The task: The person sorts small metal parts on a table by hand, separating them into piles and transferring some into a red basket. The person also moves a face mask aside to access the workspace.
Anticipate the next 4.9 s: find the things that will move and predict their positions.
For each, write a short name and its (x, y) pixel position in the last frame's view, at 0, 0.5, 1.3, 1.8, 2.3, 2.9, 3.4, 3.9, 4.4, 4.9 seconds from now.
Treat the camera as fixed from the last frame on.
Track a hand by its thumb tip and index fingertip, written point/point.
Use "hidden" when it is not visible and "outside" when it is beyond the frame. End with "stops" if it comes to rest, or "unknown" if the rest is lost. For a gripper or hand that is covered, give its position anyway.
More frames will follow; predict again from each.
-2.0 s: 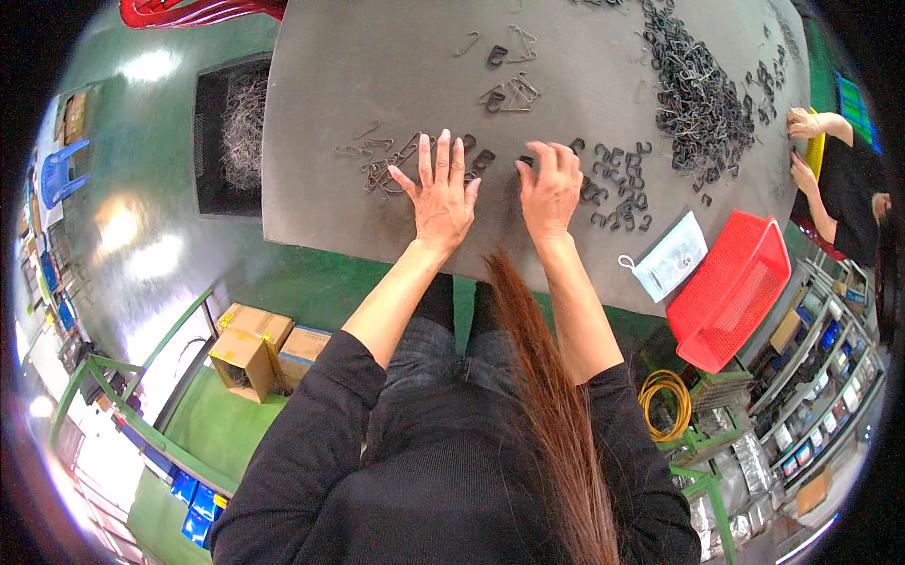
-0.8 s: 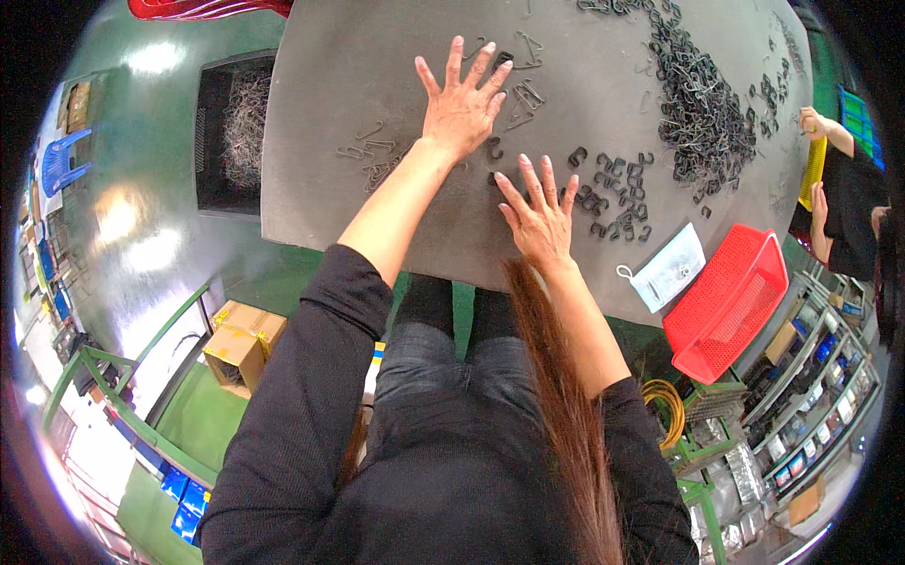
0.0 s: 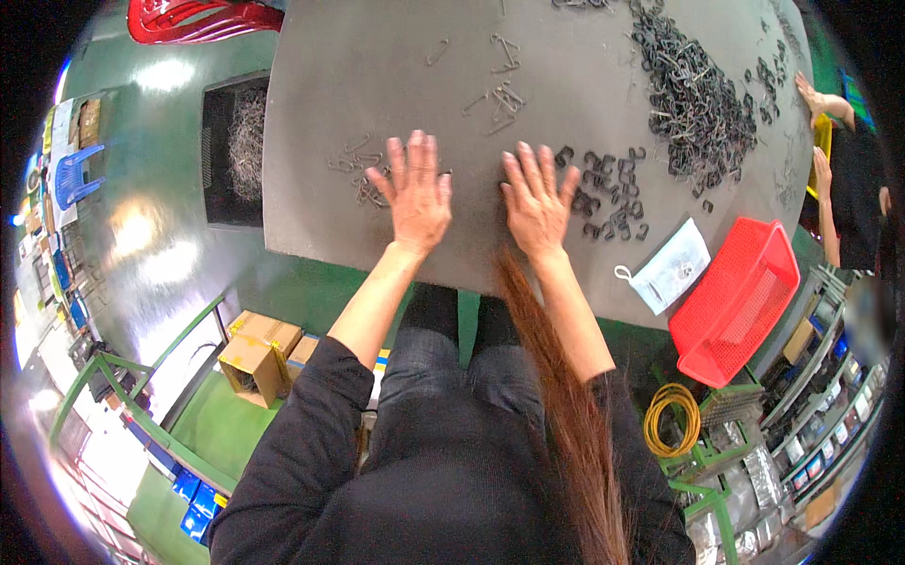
red plastic basket: (735, 301) (735, 301) (735, 301) (735, 301) (729, 295) (710, 352) (550, 377) (494, 303) (495, 300) (506, 346)
small pile of wire hooks: (362, 169) (362, 169) (370, 177) (242, 142) hidden hidden hidden hidden hidden hidden
small pile of black clips: (609, 192) (609, 189) (607, 191) (607, 191) (607, 191) (594, 191) (589, 188) (527, 301) (492, 280) (509, 324)
left hand: (452, 175)/(436, 134) (472, 57)/(453, 23) (467, 178)/(460, 138) (285, 149)/(270, 124) (241, 150)/(230, 131) (627, 216)/(652, 184) (609, 237)/(635, 243) (526, 334)/(555, 338) (570, 221)/(601, 216) (513, 355)/(549, 344)
right hand: (506, 187)/(510, 158) (550, 199)/(557, 170) (562, 195)/(570, 167) (587, 232)/(604, 212) (746, 333)/(772, 347) (720, 394)/(726, 384) (537, 418)/(547, 416) (488, 327)/(503, 323) (494, 334)/(506, 329) (500, 388)/(510, 385)

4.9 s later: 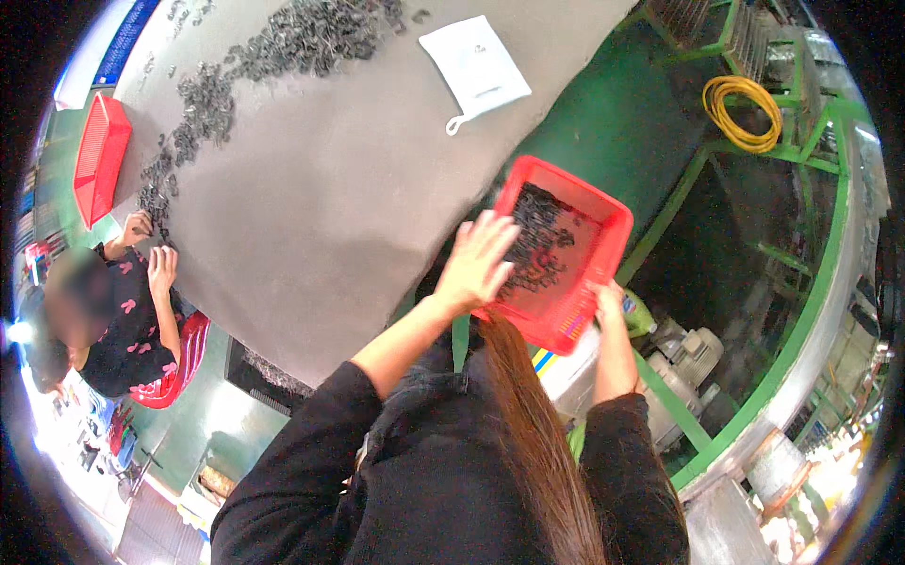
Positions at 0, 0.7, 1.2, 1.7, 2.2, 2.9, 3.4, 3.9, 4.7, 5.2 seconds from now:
red plastic basket: (552, 254) (610, 35) (579, 15) outside outside stops
bunch of mixed black clips and wire hooks: hidden hidden (325, 34) (289, 69) (256, 87) (281, 118) (222, 103) (285, 117) (253, 76) (169, 166)
left hand: (504, 265)/(509, 225) (351, 148)/(327, 125) (365, 65)/(338, 12) (309, 81)/(297, 54) (258, 102)/(238, 81) (291, 133)/(283, 118) (205, 138)/(202, 116) (279, 224)/(277, 213) (304, 231)/(303, 218) (337, 241)/(337, 229)
right hand: (590, 283)/(595, 270) (669, 45)/(656, 30) (631, 9)/outside (652, 51)/(645, 36) (381, 45)/(369, 40) (301, 121)/(274, 110) (256, 85)/(245, 73) (327, 133)/(278, 100) (265, 58)/(254, 53) (182, 126)/(162, 125)

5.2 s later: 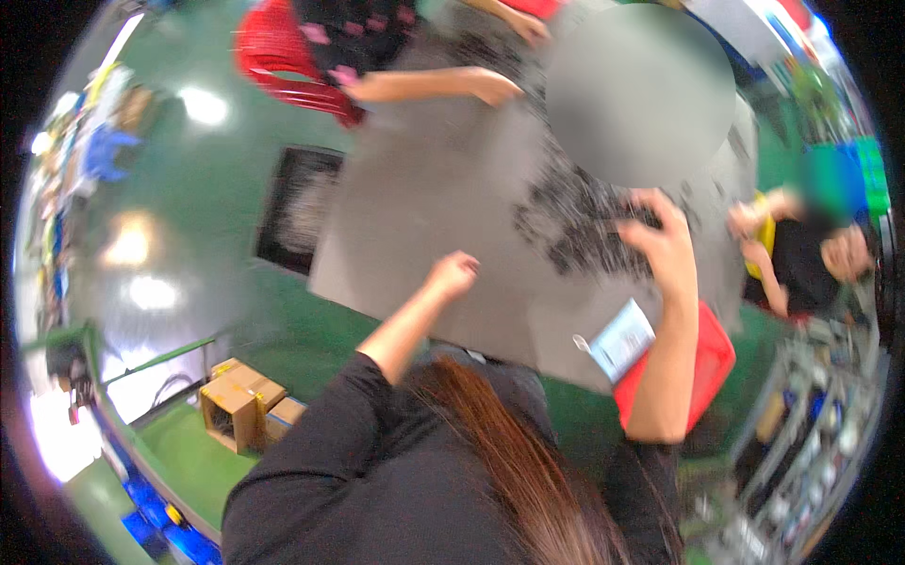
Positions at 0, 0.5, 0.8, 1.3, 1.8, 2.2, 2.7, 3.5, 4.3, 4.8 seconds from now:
bunch of mixed black clips and wire hooks: (611, 233) (460, 253) (461, 255) (458, 255) (458, 255) (458, 255) (458, 255) (458, 255) (463, 264) (459, 255)
left hand: (467, 272)/(473, 266) (451, 277)/(446, 261) (444, 277)/(437, 262) (521, 282)/(539, 261) (537, 266)/(549, 238) (547, 259)/(544, 228) (556, 230)/(553, 199) (534, 262)/(529, 231) (464, 277)/(466, 239) (430, 252)/(438, 234)
right hand: (627, 228)/(631, 207) (474, 256)/(471, 234) (498, 262)/(495, 243) (548, 292)/(545, 274) (614, 187)/(613, 169) (586, 194)/(581, 176) (592, 184)/(590, 161) (610, 235)/(619, 212) (505, 256)/(515, 234) (521, 218)/(523, 196)

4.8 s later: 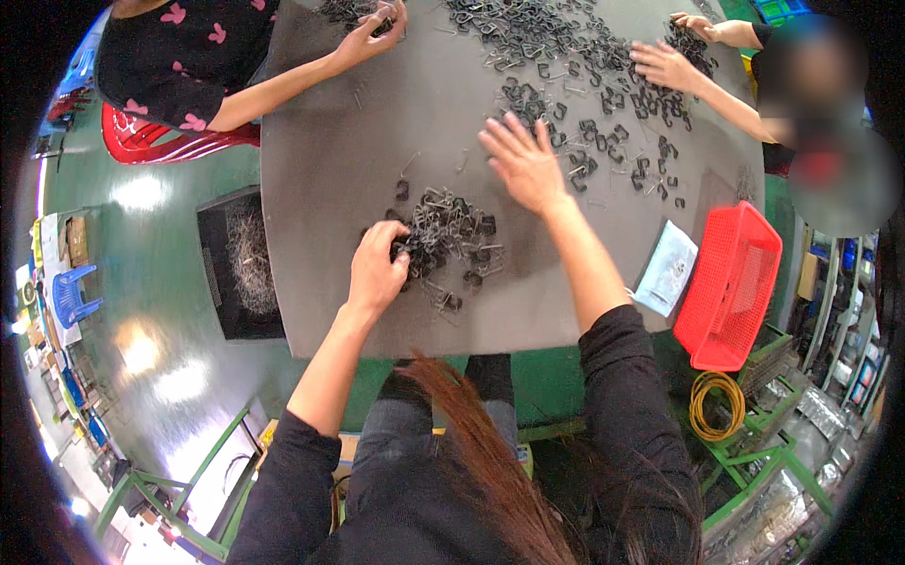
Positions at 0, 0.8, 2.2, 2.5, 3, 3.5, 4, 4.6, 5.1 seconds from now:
bunch of mixed black clips and wire hooks: (438, 240) (430, 241) (420, 250) (453, 243) (443, 249) (454, 238) (457, 229) (461, 229) (447, 226)
left hand: (401, 254)/(401, 227) (403, 265)/(399, 238) (486, 235)/(480, 208) (445, 222)/(441, 194) (389, 270)/(385, 253) (414, 239)/(412, 231) (389, 272)/(378, 249) (390, 268)/(362, 243) (435, 266)/(411, 233)
right hand: (498, 159)/(488, 130) (605, 106)/(600, 81) (515, 263)/(531, 229) (486, 244)/(514, 202) (495, 202)/(495, 193) (485, 217)/(483, 207) (438, 219)/(426, 195) (473, 211)/(496, 174) (454, 224)/(444, 205)

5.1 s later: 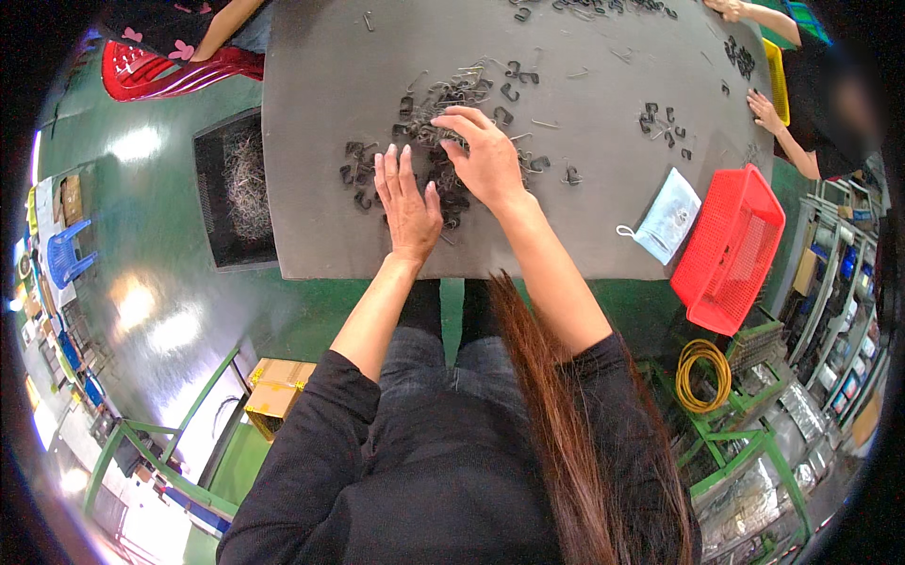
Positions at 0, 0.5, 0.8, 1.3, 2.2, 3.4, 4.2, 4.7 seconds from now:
bunch of mixed black clips and wire hooks: (447, 141) (435, 138) (435, 145) (438, 139) (435, 136) (430, 139) (411, 144) (390, 155)
left hand: (432, 184)/(410, 148) (470, 188)/(474, 164) (483, 126)/(487, 95) (503, 85)/(500, 55) (484, 199)/(491, 164) (483, 189)/(484, 178) (421, 154)/(421, 122) (419, 126)/(412, 93)
right hand: (454, 139)/(445, 119) (517, 140)/(526, 111) (542, 145)/(548, 117) (549, 131)/(551, 103) (537, 160)/(541, 132) (535, 180)/(536, 152) (493, 194)/(497, 164) (496, 107)/(502, 76)

